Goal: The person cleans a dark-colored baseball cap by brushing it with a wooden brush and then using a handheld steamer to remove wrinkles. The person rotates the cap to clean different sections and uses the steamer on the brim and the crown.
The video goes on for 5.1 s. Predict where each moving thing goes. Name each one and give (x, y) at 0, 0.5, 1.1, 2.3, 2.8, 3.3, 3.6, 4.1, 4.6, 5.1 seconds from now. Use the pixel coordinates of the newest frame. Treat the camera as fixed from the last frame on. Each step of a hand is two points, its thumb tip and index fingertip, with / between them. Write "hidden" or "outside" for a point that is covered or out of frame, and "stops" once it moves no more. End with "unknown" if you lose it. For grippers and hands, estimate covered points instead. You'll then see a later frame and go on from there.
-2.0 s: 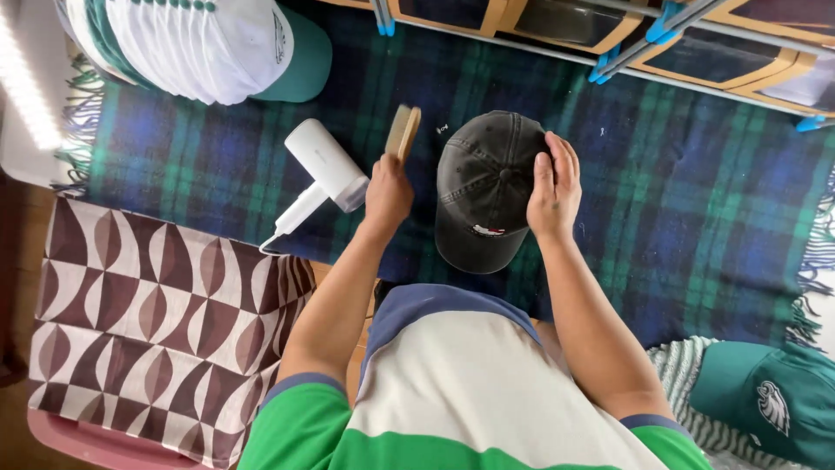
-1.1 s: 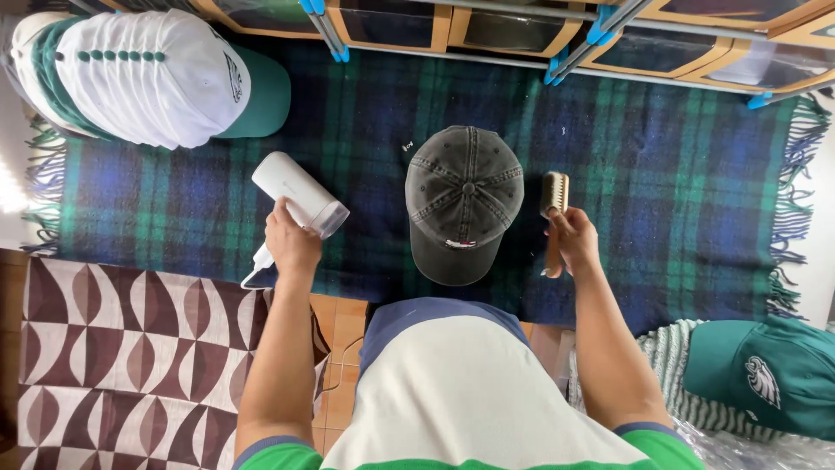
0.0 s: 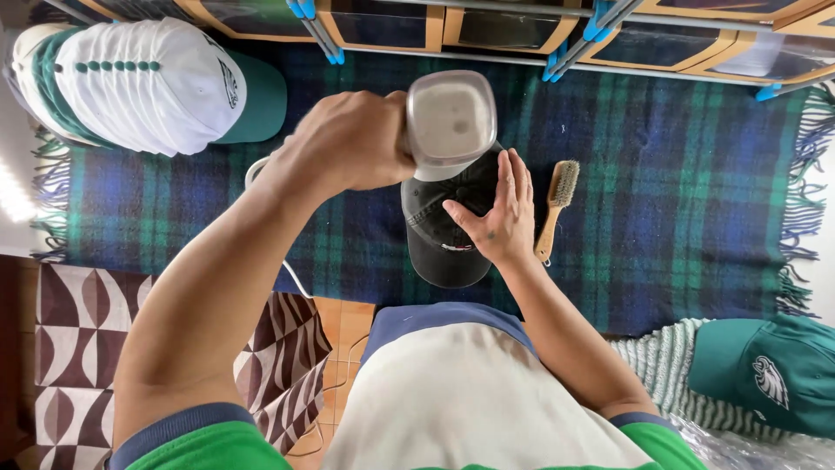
white handheld steamer: (450, 127) (512, 126) (460, 128) (470, 64) (523, 120) (407, 89) (384, 124) (432, 111) (367, 118) (394, 85)
left hand: (423, 168)/(401, 125) (467, 137)/(461, 121) (420, 156)/(414, 137) (432, 93)/(427, 96) (466, 131)/(465, 121) (405, 131)/(384, 119) (369, 172)/(355, 152) (403, 149)/(388, 130) (358, 152)/(353, 144) (373, 129)/(366, 111)
right hand: (446, 205)/(506, 154) (446, 204)/(509, 157) (444, 207)/(512, 153) (447, 206)/(510, 153) (446, 213)/(514, 153) (444, 213)/(515, 153) (446, 215)/(512, 149) (490, 168)/(503, 134) (478, 163)/(482, 130) (489, 156)/(490, 129)

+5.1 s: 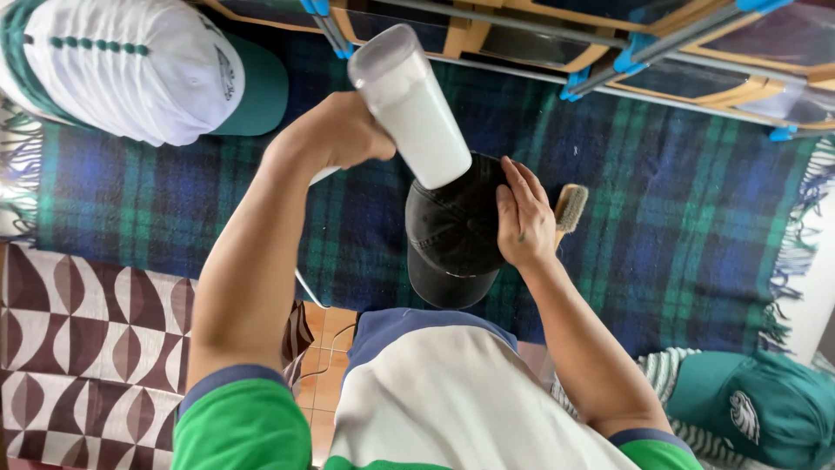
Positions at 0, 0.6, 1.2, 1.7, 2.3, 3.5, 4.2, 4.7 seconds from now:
white handheld steamer: (411, 107) (443, 167) (448, 183) (398, 199) (352, 198) (452, 177) (479, 169) (462, 169)
left hand: (386, 155)/(378, 130) (400, 215)/(397, 188) (416, 228)/(393, 196) (390, 242)/(374, 212) (362, 228)/(358, 221) (407, 219)/(395, 191) (421, 204)/(416, 177) (410, 210)/(401, 181)

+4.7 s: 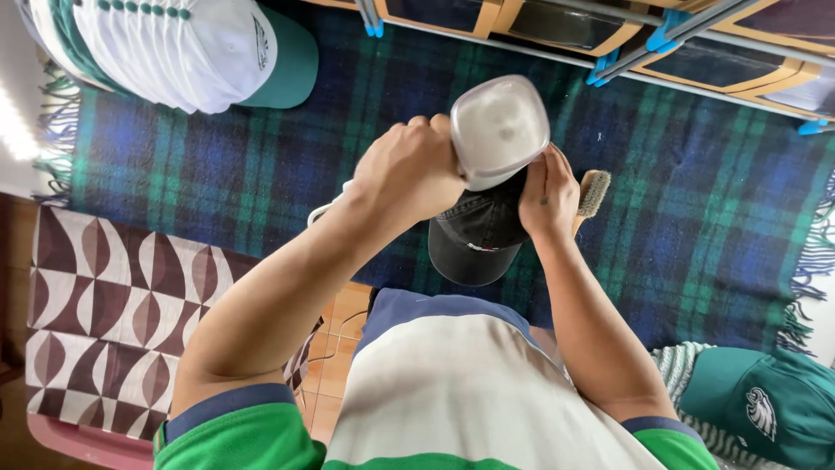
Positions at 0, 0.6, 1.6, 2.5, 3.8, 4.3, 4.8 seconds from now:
white handheld steamer: (498, 133) (377, 192) (533, 119) (557, 252) (592, 223) (579, 190) (572, 165)
left hand: (445, 171)/(436, 145) (385, 223)/(377, 219) (480, 145)/(468, 134) (544, 326)/(532, 285) (478, 161)/(473, 133) (486, 140)/(496, 125) (488, 138)/(498, 125)
right hand: (538, 153)/(537, 138) (538, 156)/(539, 137) (541, 166)/(539, 153) (502, 314)/(537, 285) (591, 271)/(599, 264) (579, 249)/(590, 223) (572, 226)/(588, 198)

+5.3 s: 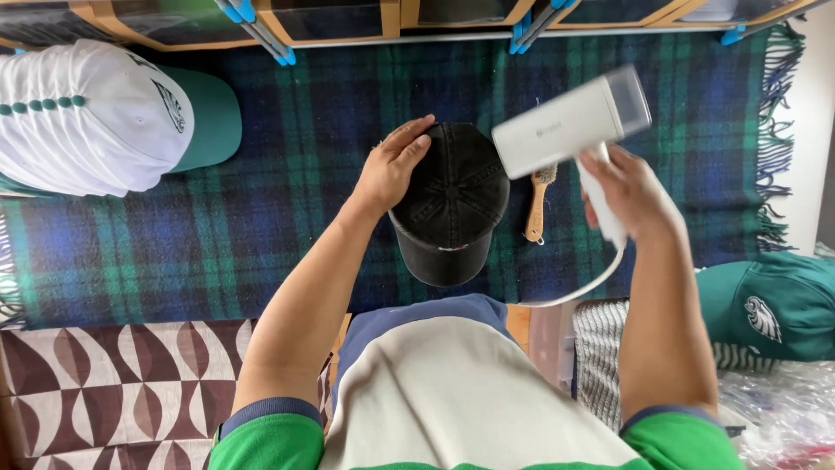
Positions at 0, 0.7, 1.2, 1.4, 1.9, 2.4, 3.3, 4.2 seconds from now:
white handheld steamer: (570, 123) (535, 87) (571, 202) (583, 191) (565, 217) (523, 149) (501, 80) (531, 146)
right hand: (583, 154)/(579, 170) (544, 134)/(556, 134) (575, 227)/(561, 229) (581, 223)/(562, 225) (568, 242)/(552, 245) (512, 204)/(542, 199) (515, 127)/(527, 110) (523, 201)/(551, 189)

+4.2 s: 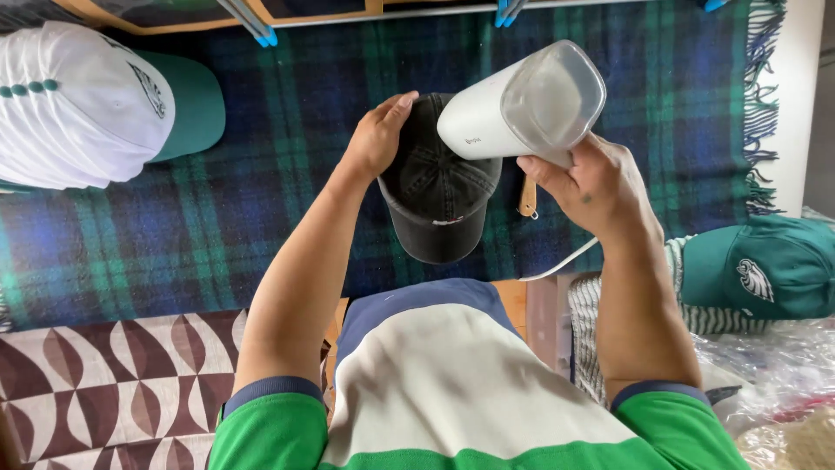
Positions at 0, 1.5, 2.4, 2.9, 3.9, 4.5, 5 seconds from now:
white handheld steamer: (522, 107) (530, 212) (537, 156) (564, 186) (562, 202) (428, 277) (361, 258)
left hand: (408, 99)/(421, 97) (410, 94)/(420, 96) (410, 95)/(422, 95) (410, 95)/(421, 97) (380, 194)/(386, 184) (391, 232)/(398, 236) (378, 236)/(399, 242)
right hand: (517, 164)/(545, 150) (534, 258)/(546, 245) (547, 203)/(560, 186) (565, 211)/(553, 217) (563, 230)/(555, 225) (475, 312)/(467, 269) (398, 287)/(404, 247)

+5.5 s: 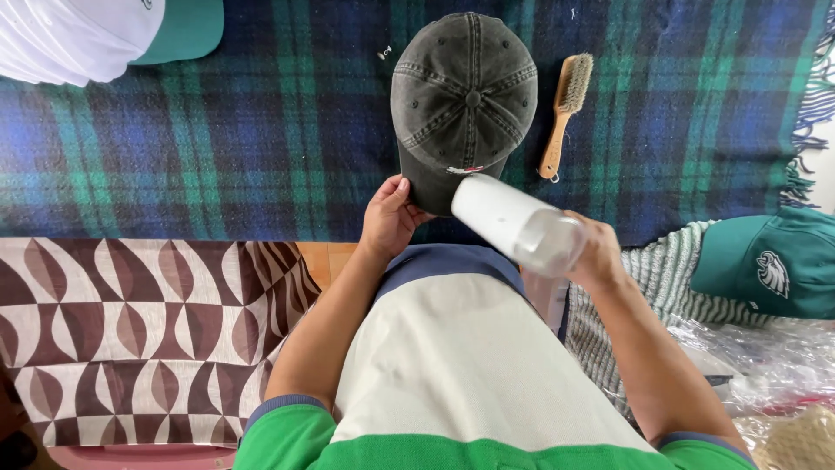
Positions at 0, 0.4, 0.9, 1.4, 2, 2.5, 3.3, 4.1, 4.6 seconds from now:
white handheld steamer: (517, 223) (555, 205) (456, 229) (377, 193) (558, 218) (562, 185) (553, 158) (555, 197) (589, 168)
left hand: (403, 182)/(412, 177) (403, 179)/(411, 175) (401, 183)/(408, 180) (363, 181)/(400, 180) (394, 151)/(386, 135) (486, 25)/(498, 13) (488, 23)/(500, 14) stops
right hand: (547, 246)/(547, 231) (550, 230)/(582, 220) (492, 272)/(501, 237) (413, 230)/(443, 207) (544, 256)/(559, 247) (537, 203)/(559, 196) (544, 215)/(571, 222) (521, 219)/(516, 220) (562, 197)/(552, 212)

